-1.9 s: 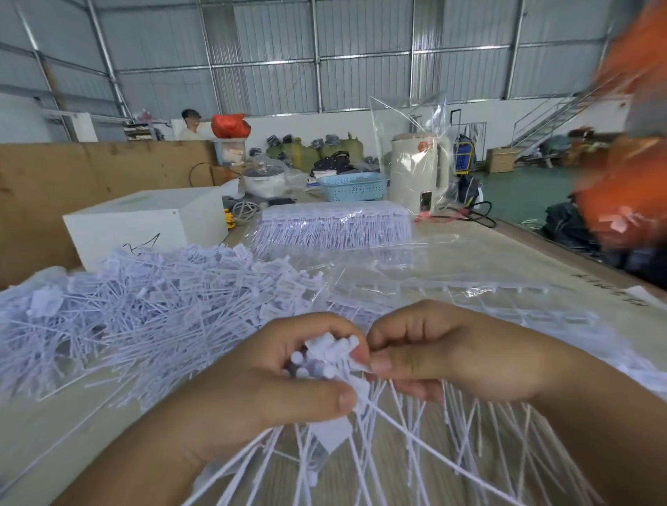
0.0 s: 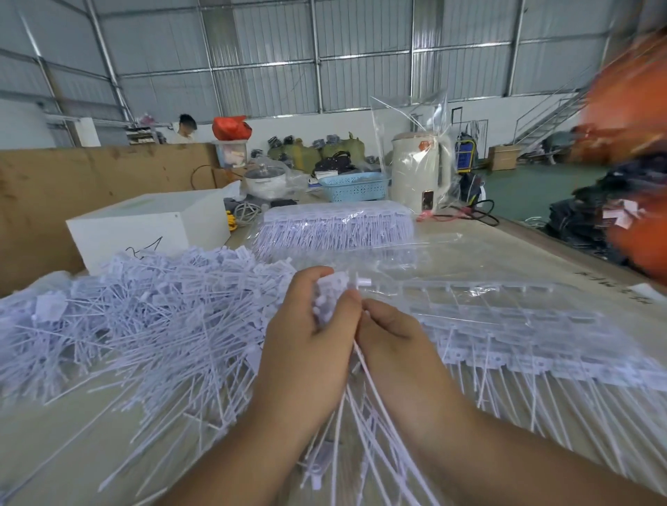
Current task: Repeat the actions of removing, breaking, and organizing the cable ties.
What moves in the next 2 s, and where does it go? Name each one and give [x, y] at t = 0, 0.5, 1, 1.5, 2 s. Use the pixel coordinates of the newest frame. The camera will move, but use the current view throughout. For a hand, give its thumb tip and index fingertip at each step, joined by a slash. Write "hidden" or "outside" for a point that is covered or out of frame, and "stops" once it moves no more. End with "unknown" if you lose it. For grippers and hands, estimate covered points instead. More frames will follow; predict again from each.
bunch of white cable ties: [352, 344] [360, 359] [399, 321] [297, 302] [280, 333]
left hand: [355, 287]/[348, 271] [348, 276]/[321, 232] [461, 383]/[430, 297] [289, 283]/[295, 324] [248, 300]/[223, 283]

